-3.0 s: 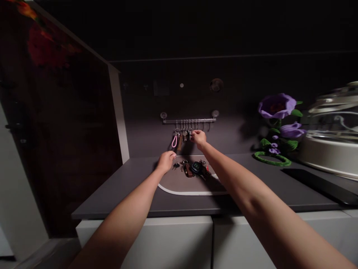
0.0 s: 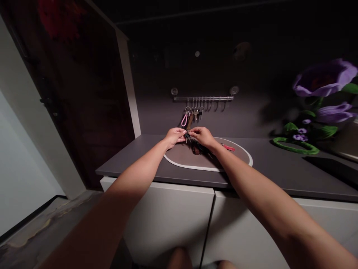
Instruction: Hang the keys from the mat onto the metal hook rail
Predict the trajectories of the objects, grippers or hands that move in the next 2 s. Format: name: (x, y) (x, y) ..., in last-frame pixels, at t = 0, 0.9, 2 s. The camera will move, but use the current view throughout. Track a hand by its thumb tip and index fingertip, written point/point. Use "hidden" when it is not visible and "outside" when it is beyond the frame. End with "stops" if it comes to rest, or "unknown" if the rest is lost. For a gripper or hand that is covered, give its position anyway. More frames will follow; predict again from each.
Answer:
left hand: (187, 131)/(186, 132) (189, 130)/(188, 130) (191, 136)/(193, 139)

